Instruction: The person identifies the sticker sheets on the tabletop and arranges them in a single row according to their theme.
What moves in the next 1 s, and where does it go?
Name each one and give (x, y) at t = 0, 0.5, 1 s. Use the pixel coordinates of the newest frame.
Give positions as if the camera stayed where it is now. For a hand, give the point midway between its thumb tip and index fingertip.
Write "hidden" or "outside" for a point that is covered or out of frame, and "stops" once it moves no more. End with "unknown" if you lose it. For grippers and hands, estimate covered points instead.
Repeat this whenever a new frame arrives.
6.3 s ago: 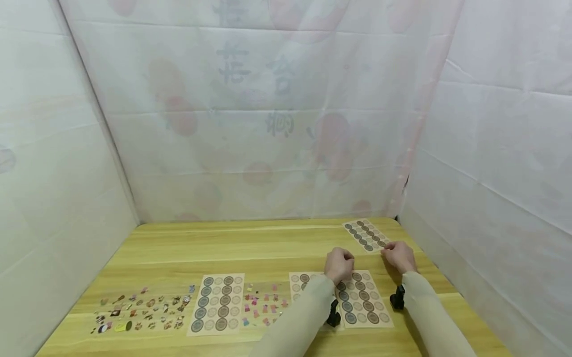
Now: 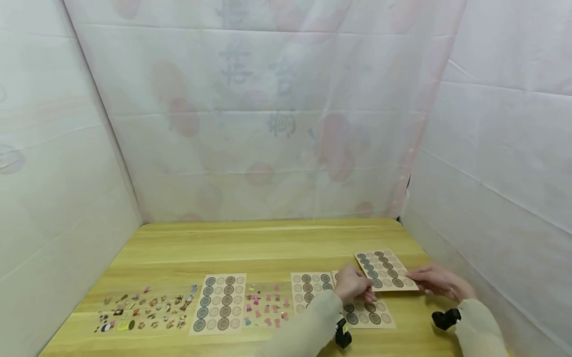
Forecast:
beige sheet of round stickers: hidden (400, 286) (412, 296)

